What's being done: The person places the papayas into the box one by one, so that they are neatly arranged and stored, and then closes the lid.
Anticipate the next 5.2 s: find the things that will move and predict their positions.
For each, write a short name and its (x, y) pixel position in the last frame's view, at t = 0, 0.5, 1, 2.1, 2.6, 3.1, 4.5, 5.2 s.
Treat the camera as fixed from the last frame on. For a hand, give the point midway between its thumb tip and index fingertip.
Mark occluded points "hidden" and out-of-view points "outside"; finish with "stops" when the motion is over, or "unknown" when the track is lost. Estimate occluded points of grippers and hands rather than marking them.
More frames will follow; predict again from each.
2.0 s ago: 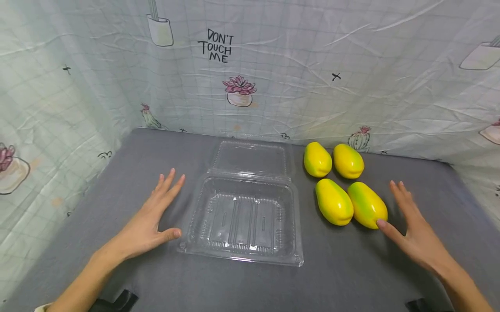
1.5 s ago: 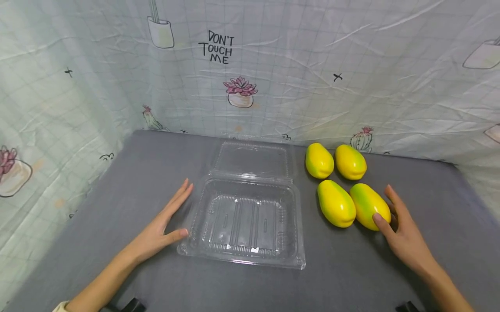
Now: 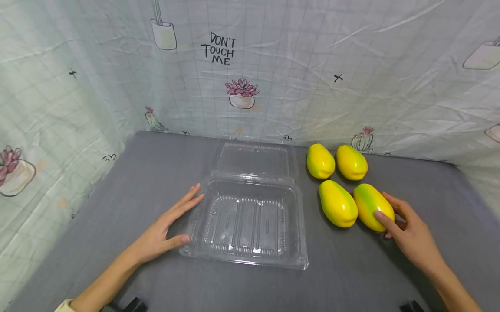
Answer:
yellow-green papaya: (373, 208) (377, 205) (390, 191) (355, 172) (327, 172) (297, 173) (234, 185) (227, 187)
right hand: (380, 204) (384, 202) (399, 195) (365, 181) (336, 180) (306, 183) (241, 192) (231, 193)

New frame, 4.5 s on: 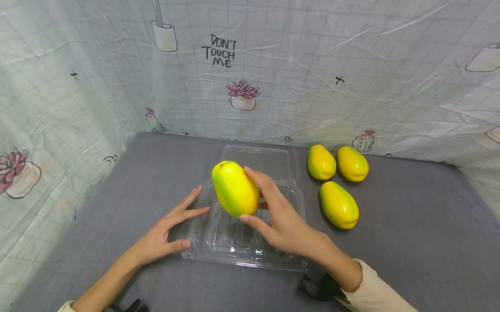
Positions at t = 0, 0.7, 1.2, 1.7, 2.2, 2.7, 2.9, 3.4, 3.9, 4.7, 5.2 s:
yellow-green papaya: (235, 189) (228, 190) (226, 197) stops
right hand: (242, 196) (232, 196) (230, 203) stops

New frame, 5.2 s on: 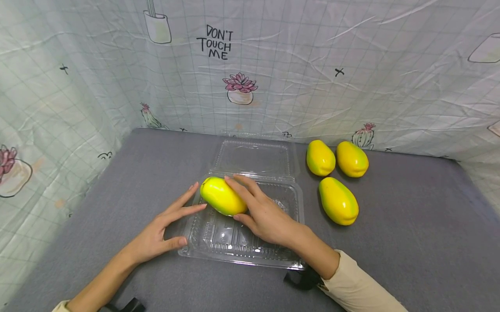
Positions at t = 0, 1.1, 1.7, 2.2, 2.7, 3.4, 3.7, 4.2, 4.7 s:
right hand: (229, 200) (231, 197) (265, 183) (299, 180) (321, 183) (343, 186) (342, 190) stops

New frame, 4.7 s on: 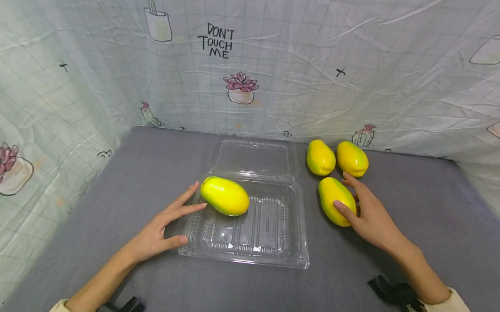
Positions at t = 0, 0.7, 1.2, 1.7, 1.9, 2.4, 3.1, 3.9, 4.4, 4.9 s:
yellow-green papaya: (337, 202) (337, 202) (337, 204) (338, 204) (338, 204) (338, 205) (334, 199) (328, 181) (314, 175) (296, 177)
right hand: (339, 190) (338, 195) (338, 198) (338, 199) (338, 199) (337, 201) (337, 196) (335, 185) (319, 180) (302, 182)

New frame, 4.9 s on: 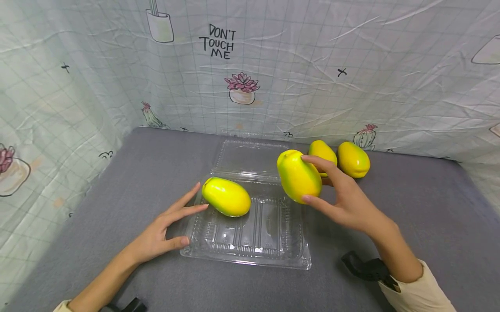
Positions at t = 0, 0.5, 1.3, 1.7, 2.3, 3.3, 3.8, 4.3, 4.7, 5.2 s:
yellow-green papaya: (299, 177) (285, 184) (279, 188) (276, 192) (272, 198) stops
right hand: (304, 182) (289, 189) (282, 193) (278, 197) (271, 201) stops

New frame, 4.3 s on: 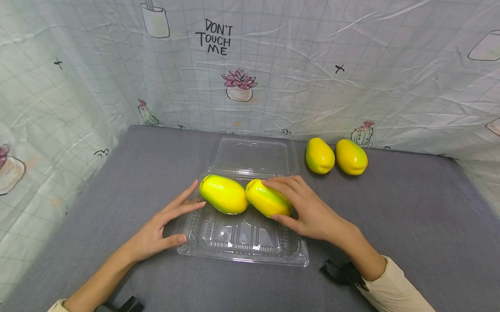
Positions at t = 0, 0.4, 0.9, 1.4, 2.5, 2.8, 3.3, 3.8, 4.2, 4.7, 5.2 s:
right hand: (268, 200) (268, 200) (269, 198) (271, 196) (321, 153) (339, 143) (354, 139) (354, 145) (352, 150) (354, 150) (357, 151)

